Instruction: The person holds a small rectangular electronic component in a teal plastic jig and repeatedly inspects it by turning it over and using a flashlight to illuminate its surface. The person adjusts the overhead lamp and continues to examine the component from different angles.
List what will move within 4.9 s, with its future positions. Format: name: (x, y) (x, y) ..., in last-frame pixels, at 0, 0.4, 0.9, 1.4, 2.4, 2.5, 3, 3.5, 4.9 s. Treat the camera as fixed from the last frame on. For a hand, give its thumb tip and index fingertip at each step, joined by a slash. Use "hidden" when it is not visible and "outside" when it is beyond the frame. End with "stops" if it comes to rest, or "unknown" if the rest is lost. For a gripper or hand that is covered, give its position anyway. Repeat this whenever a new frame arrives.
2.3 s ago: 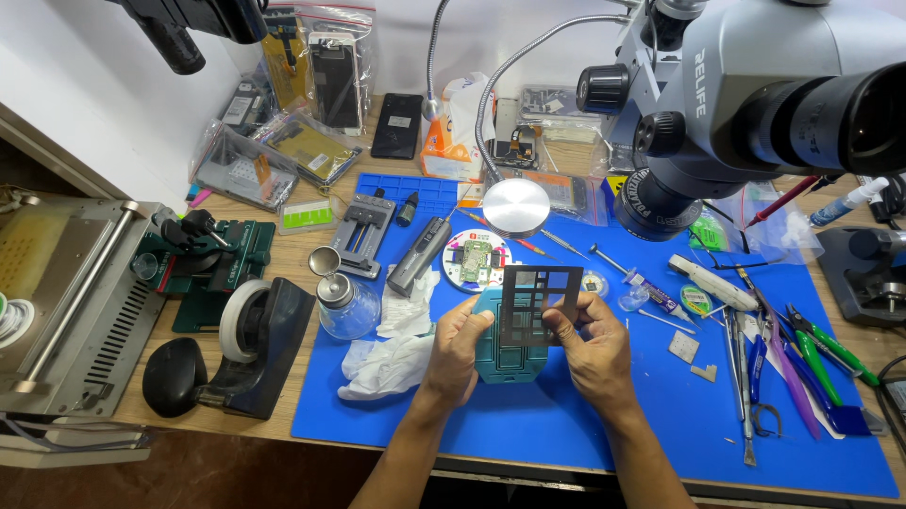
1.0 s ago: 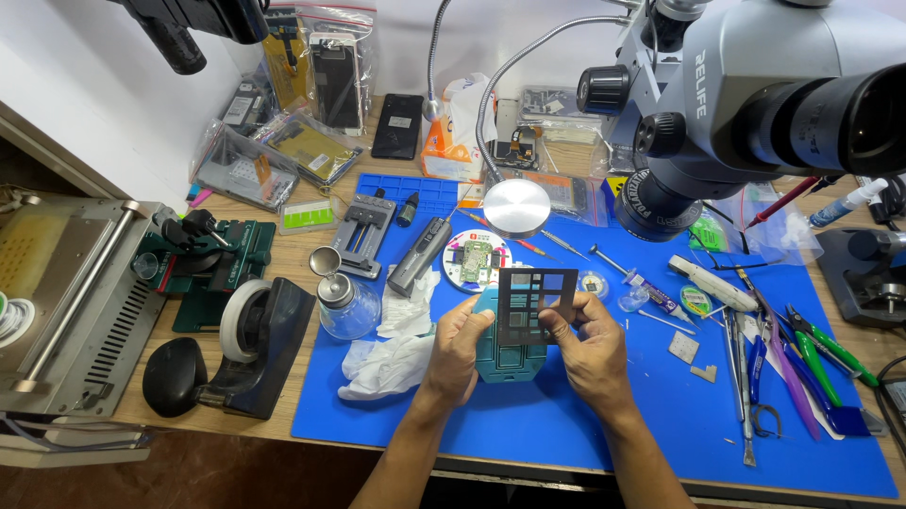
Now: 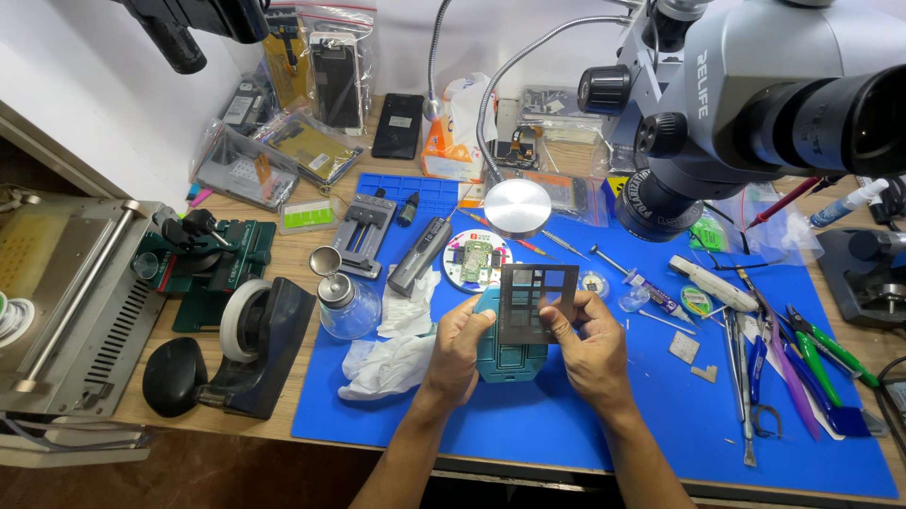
teal plastic jig: (510, 338) (510, 342) (507, 342) (507, 341) (509, 342) (509, 342) (507, 341) (513, 342) (521, 354)
left hand: (501, 314)/(524, 303) (519, 322)/(522, 317) (520, 321)/(515, 319) (518, 320)/(519, 315) (521, 316)/(523, 317) (522, 313)/(524, 319) (521, 306)/(520, 320) (520, 314)/(524, 320) (524, 337)/(526, 333)
right hand: (540, 314)/(548, 314) (542, 316)/(551, 313) (519, 325)/(539, 314) (523, 327)/(543, 308) (526, 320)/(532, 295) (524, 321)/(530, 292) (517, 325)/(525, 305) (526, 324)/(539, 313) (529, 335)/(538, 326)

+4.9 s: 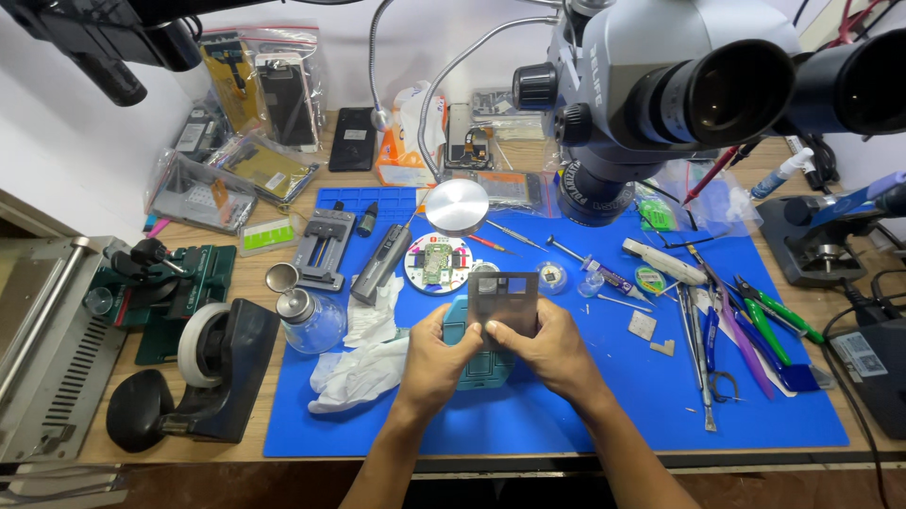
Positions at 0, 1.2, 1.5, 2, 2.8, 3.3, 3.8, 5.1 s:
teal plastic jig: (481, 349) (482, 330) (485, 333) (480, 327) (468, 326) (468, 325) (470, 327) (477, 329)
dark metal stencil plate: (503, 310) (504, 293) (505, 296) (504, 294) (500, 286) stops
white handheld magnifier flashlight: (664, 262) (664, 262) (653, 256) (705, 290) (497, 344) (494, 339) (493, 339) (508, 323)
left hand: (483, 333)/(485, 329) (485, 320)/(490, 300) (488, 319)/(495, 295) (484, 318)/(490, 296) (481, 311)/(482, 299) stops
right hand: (485, 330)/(495, 321) (656, 271)/(658, 249) (652, 273)/(662, 251) (688, 305)/(723, 283) (497, 366)/(516, 333) (495, 359)/(518, 329) (494, 358)/(520, 330) (523, 347)/(527, 335)

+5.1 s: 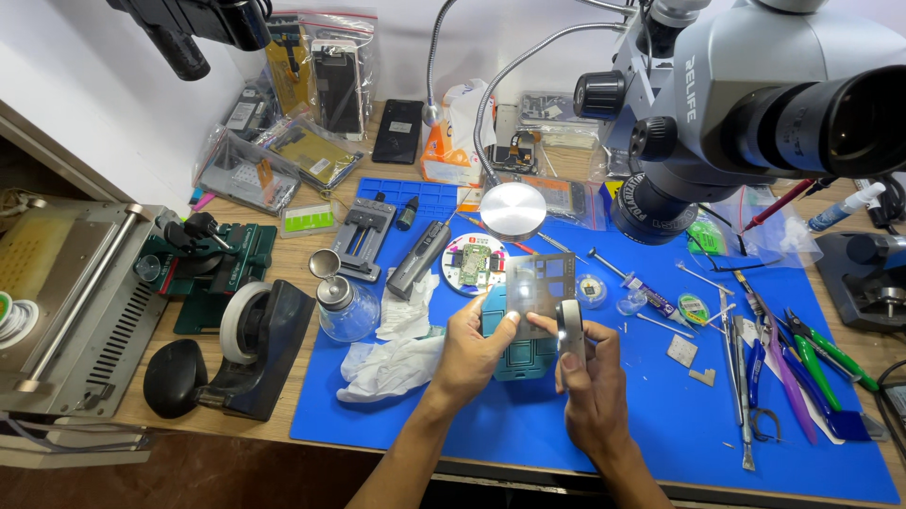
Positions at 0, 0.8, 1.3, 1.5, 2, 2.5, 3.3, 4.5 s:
white handheld magnifier flashlight: (571, 336) (569, 337) (581, 334) (557, 344) (539, 345) stops
left hand: (518, 319)/(526, 300) (509, 312)/(516, 310) (510, 313)/(517, 297) (508, 314)/(518, 297) (491, 305)/(518, 299) stops
right hand: (566, 360)/(568, 348) (558, 361)/(577, 335) (564, 351)/(590, 332) (540, 362)/(564, 333) (524, 368)/(548, 337) stops

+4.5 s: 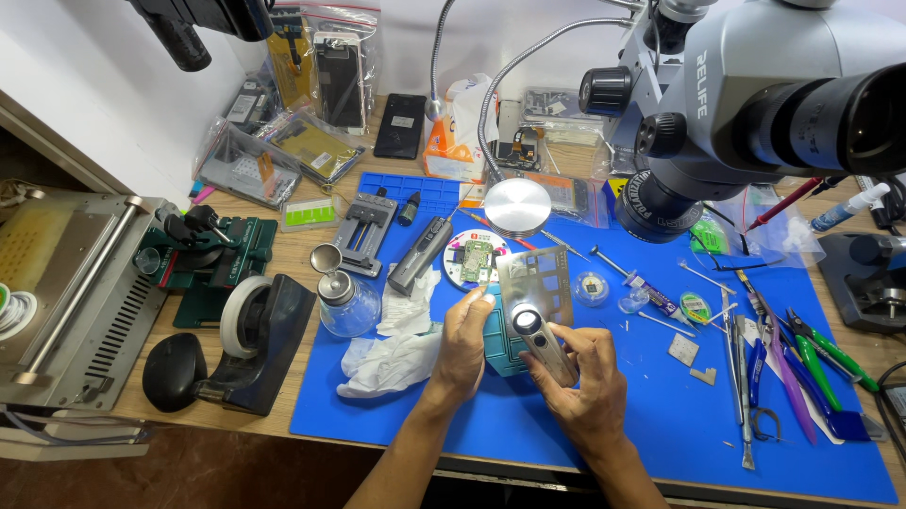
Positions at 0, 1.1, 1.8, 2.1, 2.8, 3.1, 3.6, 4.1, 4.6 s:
white handheld magnifier flashlight: (544, 344) (542, 344) (545, 343) (545, 343) (544, 343) (544, 343) (545, 344) (543, 344) (574, 347)
right hand: (529, 367)/(555, 335) (526, 366)/(554, 336) (529, 365)/(557, 336) (530, 366)/(557, 336) (528, 366)/(556, 338) (529, 367)/(556, 336) (528, 367)/(556, 336) (527, 368)/(555, 337) (553, 368)/(590, 343)

